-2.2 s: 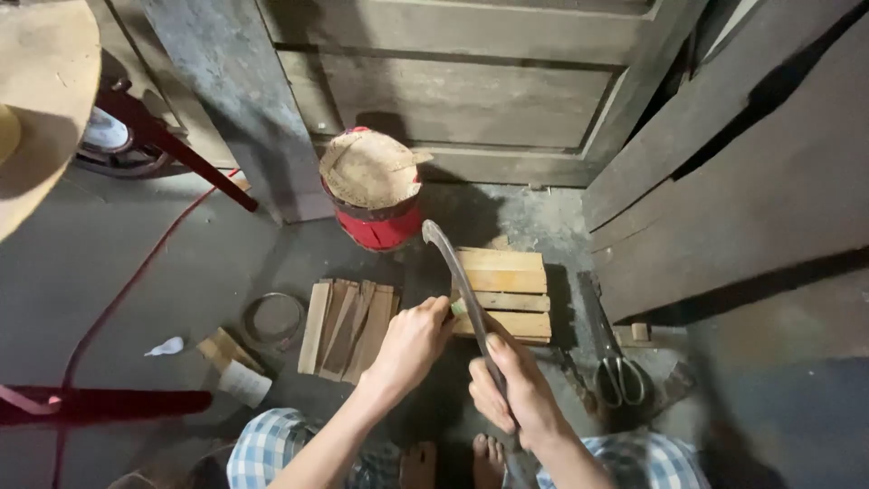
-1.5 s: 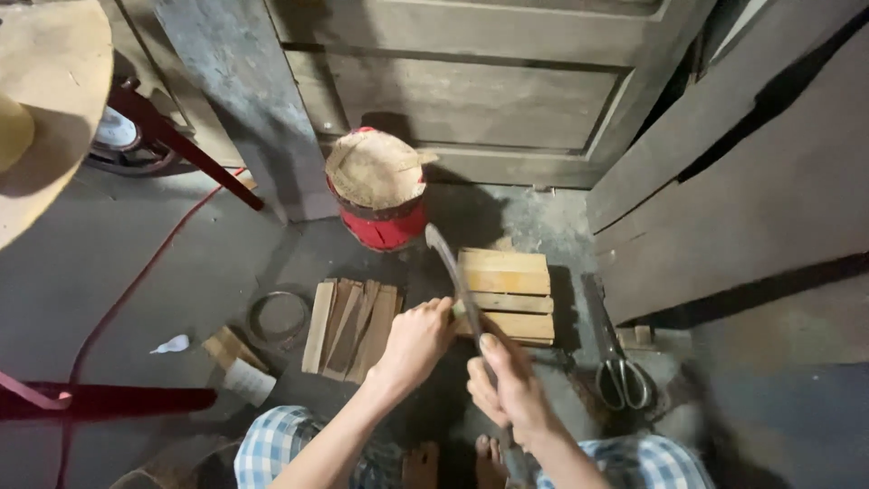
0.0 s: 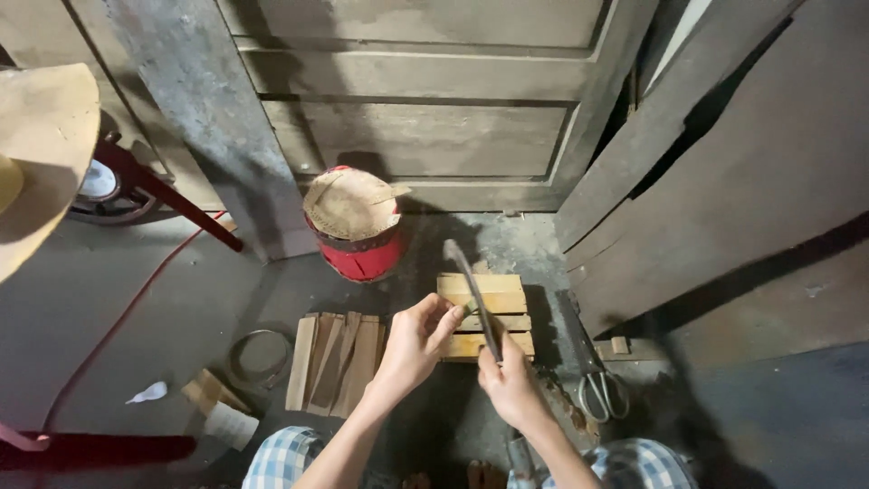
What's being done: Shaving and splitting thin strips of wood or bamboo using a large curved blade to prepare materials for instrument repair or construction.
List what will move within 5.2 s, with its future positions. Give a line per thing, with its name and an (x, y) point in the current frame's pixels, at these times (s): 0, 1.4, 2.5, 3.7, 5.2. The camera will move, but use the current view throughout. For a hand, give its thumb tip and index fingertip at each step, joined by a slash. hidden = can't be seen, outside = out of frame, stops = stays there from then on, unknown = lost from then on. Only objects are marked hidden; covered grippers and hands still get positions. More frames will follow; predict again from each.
large curved blade: (487, 330) (435, 338) (443, 345) (453, 343) (432, 367)
long bamboo strip: (464, 311) (427, 324) (438, 332) (409, 341) (422, 323)
left hand: (461, 310)/(451, 326) (434, 297)/(404, 332) (423, 294)/(416, 335) (383, 303)/(385, 349) (426, 318)/(403, 313)
right hand: (481, 348)/(479, 317) (434, 361)/(435, 318) (450, 372)/(441, 321) (444, 361)/(429, 339) (414, 366)/(410, 348)

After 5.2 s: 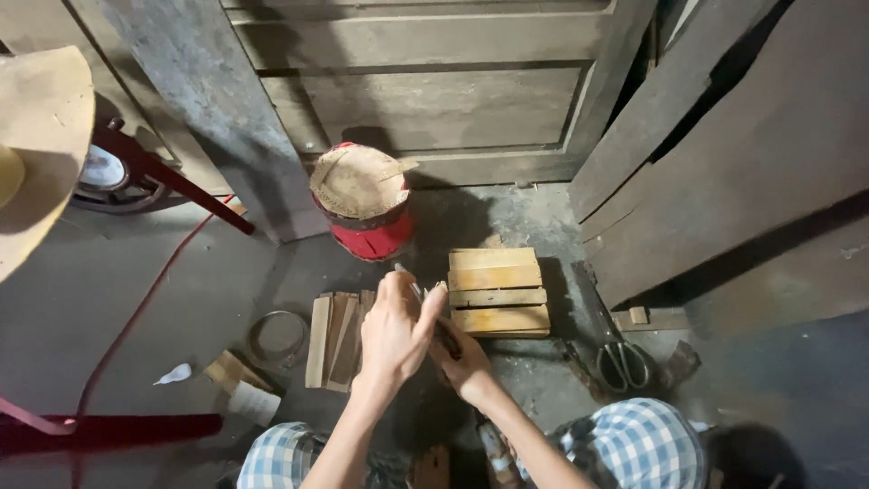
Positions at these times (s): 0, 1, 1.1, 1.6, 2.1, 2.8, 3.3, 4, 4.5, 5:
large curved blade: (447, 340) (426, 349) (427, 344) (412, 352) (414, 346) (416, 348) (407, 353) (411, 348) (413, 346) (429, 344)
long bamboo strip: (434, 296) (410, 311) (421, 311) (392, 320) (407, 313) (411, 311) (393, 317) (406, 316) (402, 314) (427, 313)
left hand: (438, 291)/(415, 287) (404, 315)/(398, 328) (401, 315)/(397, 328) (386, 321)/(380, 332) (375, 322)/(374, 319) (371, 319)/(369, 322) (363, 320)/(362, 321) (367, 312)/(364, 313) (376, 314)/(375, 319) (374, 317)/(370, 316)
right hand: (429, 340)/(424, 322) (413, 359)/(407, 320) (413, 359)/(409, 330) (413, 381)/(402, 323) (404, 371)/(401, 334) (410, 374)/(400, 343) (411, 375)/(398, 332) (413, 369)/(403, 330) (411, 369)/(406, 328) (418, 361)/(441, 378)

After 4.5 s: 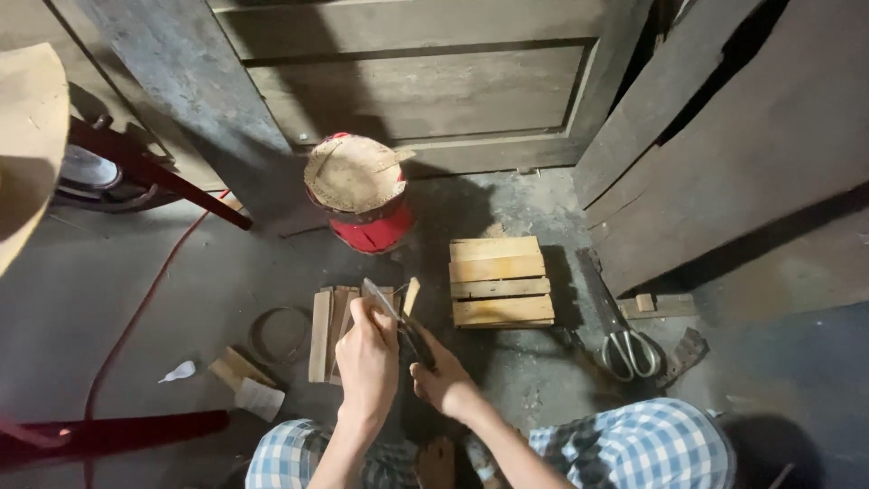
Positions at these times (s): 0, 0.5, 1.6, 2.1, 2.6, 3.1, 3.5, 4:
large curved blade: (417, 344) (432, 343) (533, 331) (547, 363) stops
long bamboo strip: (405, 312) (430, 312) (448, 242) (476, 254) (484, 274) (459, 263) (475, 271) (431, 300)
left hand: (378, 313)/(377, 318) (375, 316)/(372, 315) (287, 267)/(314, 268) (328, 259)/(362, 265) (362, 261)/(398, 266) (401, 228)/(421, 245) (415, 228)/(447, 265) (402, 295)/(423, 299)
right hand: (415, 367)/(409, 325) (422, 359)/(446, 376) (528, 350)/(551, 321) (563, 332)/(567, 302) (471, 275)/(468, 273) (476, 244)/(465, 286) (499, 231)/(482, 267) (636, 223)/(620, 219)

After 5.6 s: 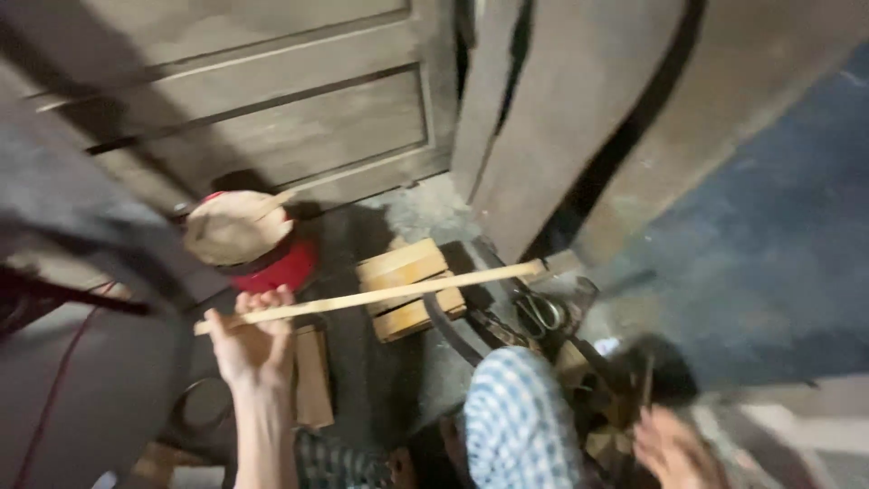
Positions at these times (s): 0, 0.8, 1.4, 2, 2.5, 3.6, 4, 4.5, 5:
long bamboo strip: (369, 296) (319, 286) (356, 301) (326, 276) (360, 285) (359, 307) (362, 304) (358, 306) (323, 312)
left hand: (208, 316)/(242, 310) (282, 305)/(292, 295) (344, 309)/(348, 309) (243, 312)/(260, 304) (257, 315)/(271, 306) (372, 311)/(371, 322) (377, 313)/(376, 324) (367, 315)/(367, 321) (336, 312)/(338, 305)
right hand: (661, 406)/(644, 377) (439, 260)/(430, 270) (335, 294)/(327, 295) (579, 278)/(584, 285) (498, 228)/(494, 226) (357, 304)/(354, 297) (369, 296)/(359, 294) (437, 242)/(433, 252) (524, 382)/(515, 371)

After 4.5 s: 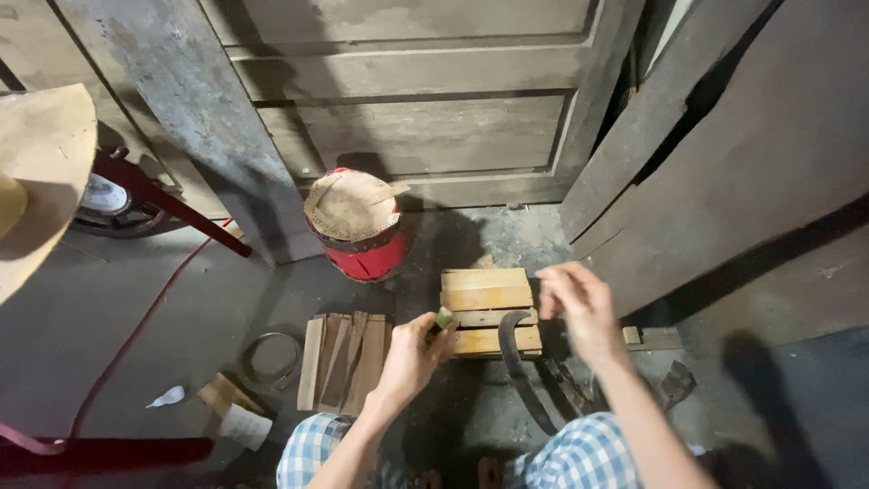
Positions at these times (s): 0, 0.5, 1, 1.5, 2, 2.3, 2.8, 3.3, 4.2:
large curved blade: (528, 397) (522, 389) (669, 396) (472, 344) (456, 348) (444, 355) stops
long bamboo strip: (443, 319) (407, 313) (398, 310) (406, 310) (414, 310) (417, 311) stops
left hand: (449, 331)/(447, 337) (420, 318)/(423, 310) (409, 316)/(417, 312) (416, 315)/(417, 320) (424, 316)/(409, 332) (428, 317)/(416, 333) (424, 319)/(426, 327) stops
right hand: (544, 281)/(537, 289) (573, 443)/(566, 428) (639, 404)/(612, 395) (523, 369)/(437, 333) (463, 332)/(428, 301) (450, 328)/(413, 308) (440, 334)/(410, 316) (438, 335)/(410, 313) (437, 340)/(416, 309)

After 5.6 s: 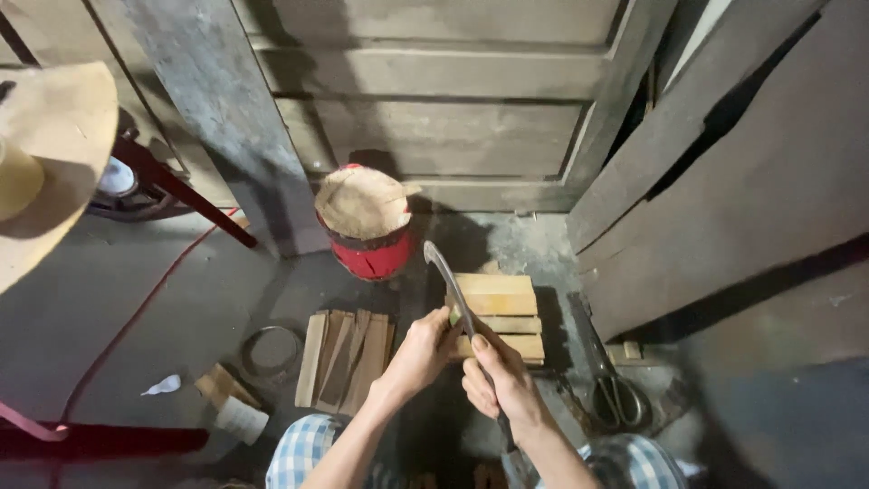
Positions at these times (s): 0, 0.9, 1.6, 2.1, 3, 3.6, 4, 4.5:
large curved blade: (478, 350) (483, 343) (429, 349) (413, 352) (481, 311) (525, 312) (518, 310) (552, 321)
long bamboo strip: (454, 315) (454, 316) (387, 316) (365, 315) (412, 317) (411, 314) (422, 302) (505, 286)
left hand: (457, 323)/(449, 333) (437, 329)/(439, 331) (399, 310)/(390, 301) (375, 312)/(362, 294) (360, 303)/(355, 307) (331, 303)/(349, 318) (385, 290)/(388, 315) (489, 258)/(480, 278)
right hand: (475, 340)/(450, 312) (483, 348)/(461, 314) (418, 367)/(409, 341) (402, 363)/(385, 340) (458, 318)/(445, 303) (509, 302)/(512, 311) (505, 295)/(535, 345) (532, 310)/(538, 276)

